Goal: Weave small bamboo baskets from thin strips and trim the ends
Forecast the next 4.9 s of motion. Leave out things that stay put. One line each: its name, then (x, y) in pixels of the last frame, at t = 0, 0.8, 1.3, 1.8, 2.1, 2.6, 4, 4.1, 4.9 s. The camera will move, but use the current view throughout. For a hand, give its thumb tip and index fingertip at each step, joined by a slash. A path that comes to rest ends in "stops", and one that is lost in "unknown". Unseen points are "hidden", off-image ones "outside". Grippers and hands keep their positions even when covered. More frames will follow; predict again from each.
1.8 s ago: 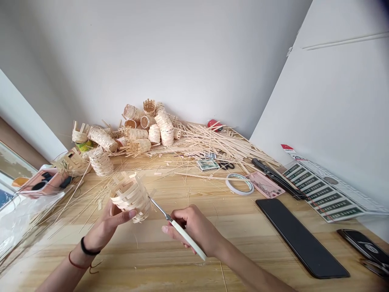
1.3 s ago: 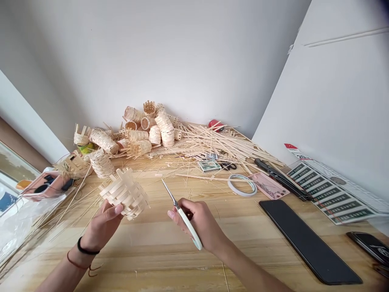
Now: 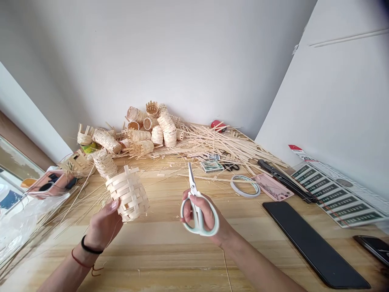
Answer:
small woven bamboo basket: (128, 195) (129, 194) (128, 196) (138, 209) (137, 204) (139, 203) (140, 201) (138, 200) (137, 198)
white-handled scissors: (196, 203) (191, 210) (182, 218) (178, 221) (177, 221) (176, 217) (178, 219) (177, 218) (174, 219)
left hand: (118, 197)/(131, 185) (121, 200)/(131, 181) (124, 206)/(134, 188) (136, 223)/(149, 200) (135, 211)/(144, 193) (135, 204)/(146, 193) (134, 200)/(143, 193) (136, 201)/(143, 192) (145, 208)/(144, 196)
right hand: (191, 194)/(184, 199) (175, 211)/(177, 207) (171, 219)/(172, 210) (170, 218)/(169, 208) (171, 217)/(168, 208) (177, 213)/(171, 205) (171, 216)/(172, 215) (171, 217)/(171, 212) (171, 216)/(170, 212)

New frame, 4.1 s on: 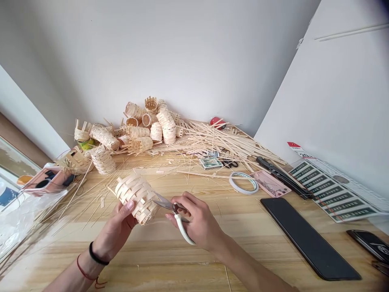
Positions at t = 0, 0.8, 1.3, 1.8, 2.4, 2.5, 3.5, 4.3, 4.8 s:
small woven bamboo basket: (137, 197) (136, 195) (134, 200) (136, 200) (145, 202) (144, 201) (144, 193) (145, 197) (145, 197)
left hand: (135, 198)/(142, 189) (144, 205)/(143, 193) (140, 207)/(141, 187) (140, 210)/(140, 189) (154, 215)/(144, 185) (153, 214)/(143, 184) (144, 202)/(137, 184) (146, 211)/(138, 188) (146, 211)/(138, 189)
right hand: (170, 213)/(171, 209) (170, 213)/(169, 208) (169, 217)/(167, 211) (170, 216)/(166, 211) (173, 212)/(171, 207) (172, 213)/(171, 207) (172, 213)/(178, 214) (168, 218)/(174, 210) (171, 218)/(177, 214)

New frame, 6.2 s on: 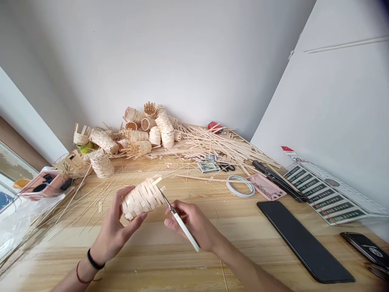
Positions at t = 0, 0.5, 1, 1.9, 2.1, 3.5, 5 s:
left hand: (142, 211)/(134, 190) (144, 213)/(138, 190) (146, 218)/(138, 193) (143, 214)/(138, 194) stops

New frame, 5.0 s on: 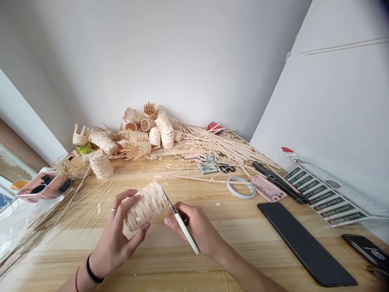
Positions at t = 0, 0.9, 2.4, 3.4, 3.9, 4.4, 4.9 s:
white-handled scissors: (179, 219) (179, 218) (180, 217) (180, 216) (181, 215) (189, 207) (180, 217)
left hand: (143, 218)/(140, 197) (143, 218)/(147, 203) (138, 216)/(147, 204) (138, 219)/(153, 212) (140, 220)/(153, 209) (135, 214)/(133, 192) (126, 218)/(132, 192)
right hand: (162, 223)/(173, 223) (164, 219)/(173, 222) (165, 221)/(170, 217) (164, 218)/(171, 217) (166, 216)/(177, 223) (174, 202)/(176, 205) (169, 216)/(175, 218)

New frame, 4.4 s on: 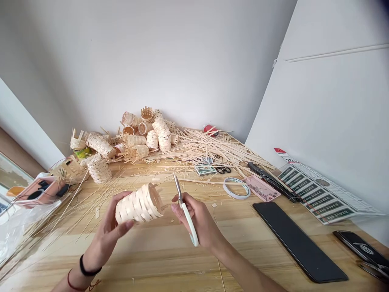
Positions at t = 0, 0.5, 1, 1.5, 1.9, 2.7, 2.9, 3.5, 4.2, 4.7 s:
small woven bamboo basket: (139, 206) (139, 208) (143, 211) (142, 211) (139, 211) (146, 218) (146, 219) (140, 215) (137, 209) (139, 210)
white-handled scissors: (185, 209) (177, 219) (176, 221) (176, 219) (176, 220) (176, 220) (176, 220) (175, 218) (177, 217) (178, 216)
left hand: (132, 218)/(130, 196) (123, 221)/(129, 196) (129, 225)/(133, 200) (128, 223)/(133, 201) (121, 216)/(132, 199) (127, 224)/(137, 204) (129, 225)/(138, 205) (121, 212)/(137, 200) (135, 225)/(127, 198) (138, 228)/(128, 204)
right hand: (170, 205)/(173, 208) (166, 219)/(171, 220) (169, 222)/(172, 222) (165, 221)/(173, 226) (163, 221)/(174, 227) (173, 224)/(170, 219) (176, 222)/(172, 220) (164, 220)/(171, 219) (164, 220)/(169, 218) (166, 216)/(171, 218)

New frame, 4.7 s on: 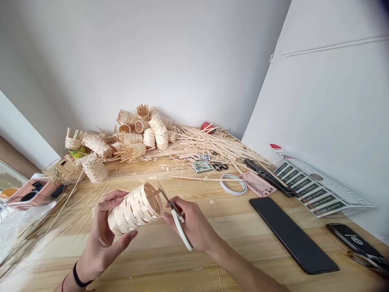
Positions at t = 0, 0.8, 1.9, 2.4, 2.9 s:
small woven bamboo basket: (135, 210) (139, 214) (143, 211) (151, 219) (156, 228)
white-handled scissors: (175, 215) (175, 220) (177, 209) (182, 214) (184, 218)
left hand: (135, 228)/(124, 204) (136, 237)/(126, 205) (132, 223)/(132, 196) (136, 236)/(143, 202) (139, 248)/(150, 207)
right hand: (163, 215)/(168, 217) (166, 221)/(173, 224) (179, 206)/(170, 201) (176, 200)/(173, 206) (169, 208)/(166, 206)

